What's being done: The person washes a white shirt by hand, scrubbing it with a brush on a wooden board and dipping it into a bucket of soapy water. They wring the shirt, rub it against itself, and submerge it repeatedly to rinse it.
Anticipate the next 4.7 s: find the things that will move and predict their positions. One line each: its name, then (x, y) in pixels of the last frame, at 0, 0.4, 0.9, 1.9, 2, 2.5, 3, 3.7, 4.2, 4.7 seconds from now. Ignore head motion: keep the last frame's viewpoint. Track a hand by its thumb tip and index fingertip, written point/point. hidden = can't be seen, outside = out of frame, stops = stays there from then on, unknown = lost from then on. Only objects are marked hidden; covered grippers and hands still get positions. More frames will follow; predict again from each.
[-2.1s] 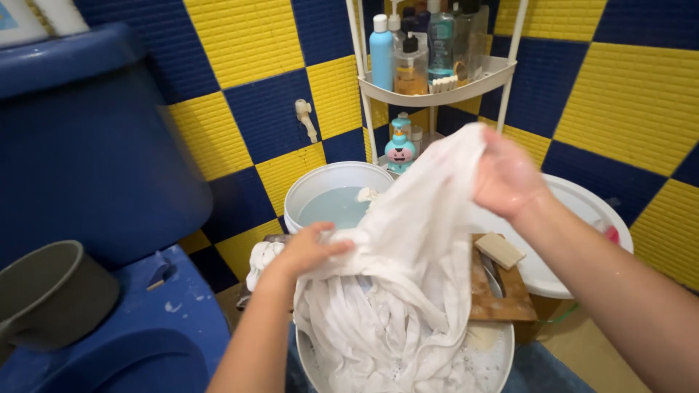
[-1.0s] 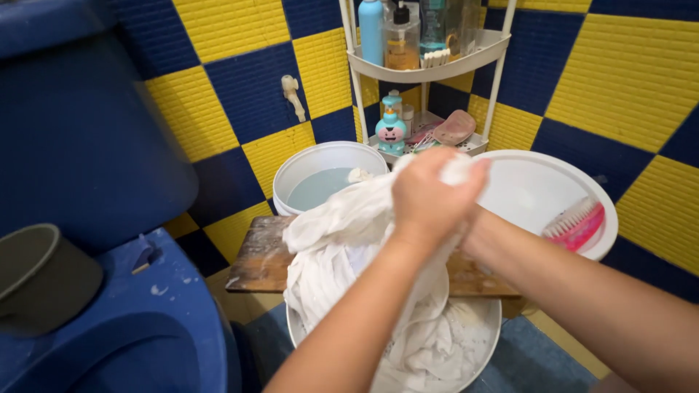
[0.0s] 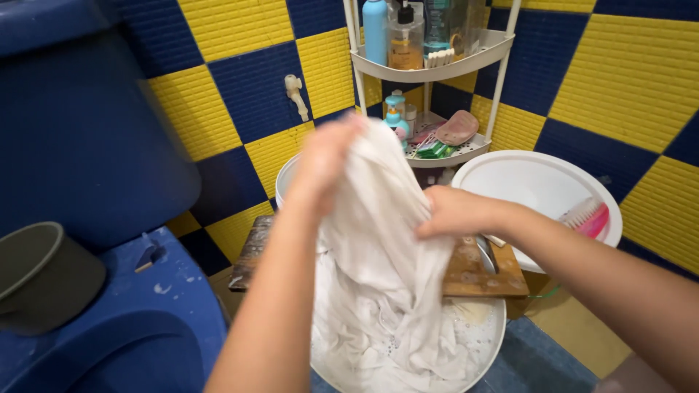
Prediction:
white shirt: (380, 257) (399, 266) (396, 258) (398, 260) (385, 254) (419, 236) (348, 251) (416, 209) (348, 254) (381, 269)
left hand: (349, 119)/(363, 132) (382, 136)/(380, 134) (377, 141)/(358, 146) (387, 133)/(375, 139) (355, 127)/(343, 140) (415, 197)/(409, 196) (465, 146)/(447, 150) (405, 212)/(377, 175) (471, 174)/(444, 180) (379, 161)/(370, 179)
right hand: (413, 231)/(408, 214) (426, 148)/(389, 167) (406, 154)/(393, 164) (396, 190)/(385, 193) (406, 233)/(399, 227) (482, 104)/(459, 108) (425, 157)/(404, 167) (534, 41)/(479, 47) (464, 159)/(421, 163) (414, 220)/(421, 203)

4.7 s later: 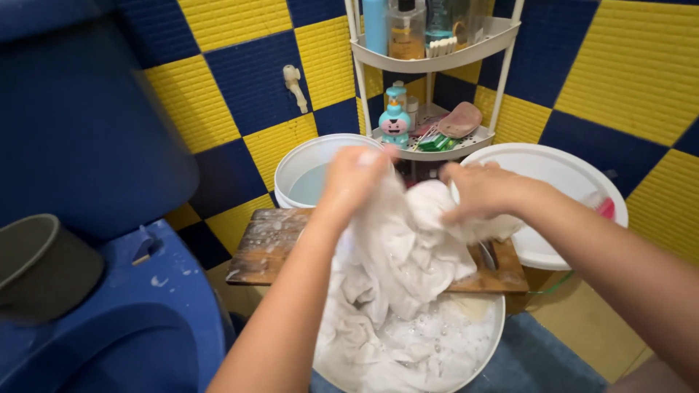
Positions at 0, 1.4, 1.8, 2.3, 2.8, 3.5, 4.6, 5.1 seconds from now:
white shirt: (393, 262) (386, 267) (413, 267) (405, 235) (384, 281) (385, 261) (399, 274) (399, 272)
left hand: (394, 153)/(384, 171) (336, 152)/(337, 159) (383, 144)/(394, 146) (385, 226)/(387, 183) (335, 229)/(361, 215) (320, 231)/(338, 224) (356, 194)/(357, 195) (389, 147)/(387, 146)
right hand: (428, 214)/(435, 197) (401, 201)/(387, 219) (397, 214)/(387, 210) (437, 108)/(400, 93) (438, 232)/(432, 234) (488, 136)/(433, 146) (497, 216)/(469, 190) (421, 193)/(407, 205)

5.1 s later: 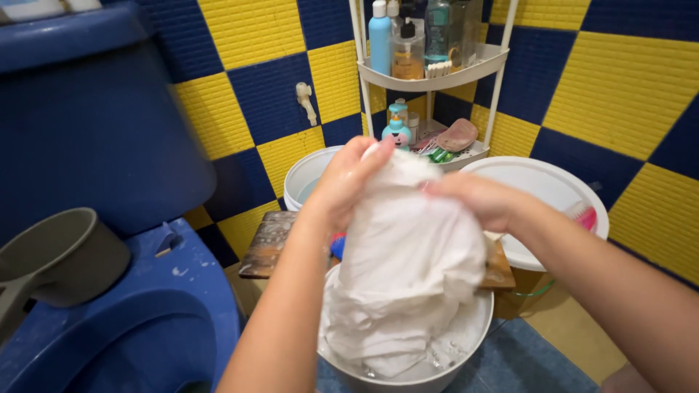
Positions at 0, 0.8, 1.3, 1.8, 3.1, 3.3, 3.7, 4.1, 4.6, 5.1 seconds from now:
white shirt: (402, 262) (417, 260) (404, 285) (411, 302) (414, 255) (419, 234) (408, 279) (394, 252) (379, 250) (454, 216)
left hand: (394, 151)/(391, 151) (445, 155)/(421, 148) (383, 196)/(367, 215) (384, 353)/(376, 327) (405, 267)/(398, 242) (367, 240)/(370, 236) (448, 178)/(424, 164) (331, 154)/(330, 164) (303, 122)/(315, 133) (387, 233)/(377, 213)
right hand: (422, 193)/(409, 205) (431, 162)/(399, 179) (447, 291)/(441, 288) (438, 330)/(440, 316) (438, 162)/(416, 166) (514, 113)/(461, 120) (429, 177)/(403, 181) (435, 164)/(398, 179) (415, 283)/(400, 273) (421, 234)/(408, 235)

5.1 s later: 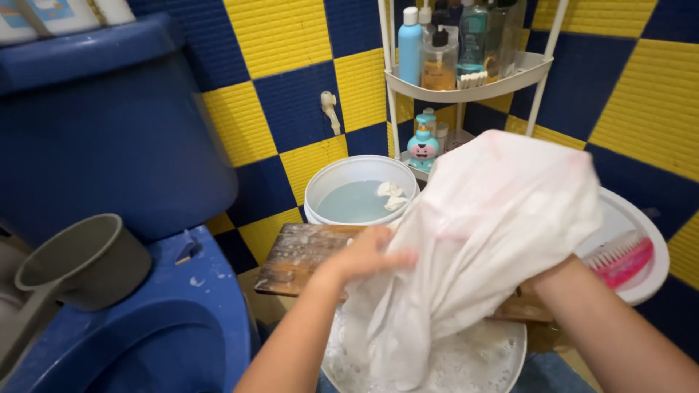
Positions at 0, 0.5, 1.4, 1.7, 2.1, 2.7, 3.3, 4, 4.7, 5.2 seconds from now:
white shirt: (475, 235) (435, 304) (443, 297) (442, 293) (416, 292) (409, 301) (412, 288) (394, 300) (413, 309) (416, 302)
left hand: (405, 250)/(395, 228) (479, 214)/(460, 203) (364, 299)/(354, 270) (345, 251)/(351, 249) (326, 221)/(340, 203) (347, 281)/(351, 247) (358, 204)/(372, 207) (369, 193)/(378, 210) (400, 272)/(398, 247) (396, 228)/(398, 240)
right hand: (440, 252)/(426, 252) (457, 219)/(441, 225) (500, 261)/(487, 248) (525, 257)/(512, 244) (477, 236)/(474, 217) (429, 230)/(428, 234) (442, 214)/(430, 225) (441, 272)/(444, 272) (491, 257)/(484, 235) (498, 258)/(470, 229)

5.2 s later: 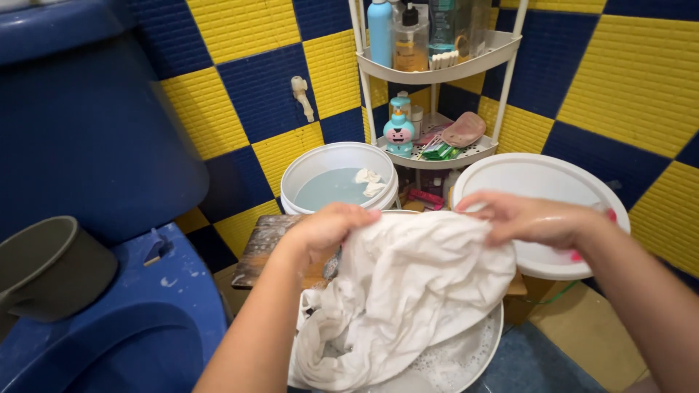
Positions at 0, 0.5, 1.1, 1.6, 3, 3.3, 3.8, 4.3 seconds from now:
white shirt: (404, 289) (386, 287) (372, 294) (381, 269) (396, 298) (366, 285) (386, 283) (395, 285)
left hand: (380, 214)/(383, 226) (340, 207)/(335, 200) (347, 199)/(334, 207) (339, 178)/(343, 181) (424, 178)/(412, 191) (303, 152)/(297, 178) (394, 246)/(383, 226) (433, 195)/(418, 184)
right hand: (486, 239)/(456, 211) (443, 243)/(433, 220) (419, 262)/(418, 258) (439, 187)/(421, 203) (405, 204)/(389, 216) (404, 271)/(395, 268) (440, 183)/(407, 199) (437, 189)/(399, 196)

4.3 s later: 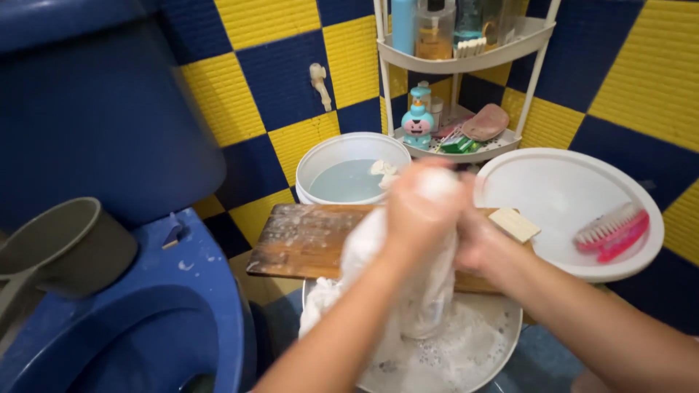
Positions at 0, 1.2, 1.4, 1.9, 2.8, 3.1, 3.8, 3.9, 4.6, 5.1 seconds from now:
white shirt: (415, 278) (398, 234) (384, 264) (400, 263) (430, 284) (428, 285) (439, 302) (434, 303) (461, 264) (424, 314)
left hand: (460, 188)/(444, 176) (351, 151)/(368, 150) (478, 175)/(450, 182) (375, 161)/(371, 184) (423, 192)/(421, 201) (408, 195)/(409, 199) (481, 184)/(463, 187) (458, 183)/(444, 188) (421, 254)/(419, 249) (464, 204)/(446, 214)
right hand: (463, 182)/(423, 188) (473, 147)/(418, 162) (461, 172)/(421, 179) (430, 202)/(417, 215) (494, 242)/(477, 193) (454, 228)/(440, 225) (461, 191)/(433, 197) (446, 206)/(433, 204) (531, 136)/(493, 131) (433, 205)/(419, 219)

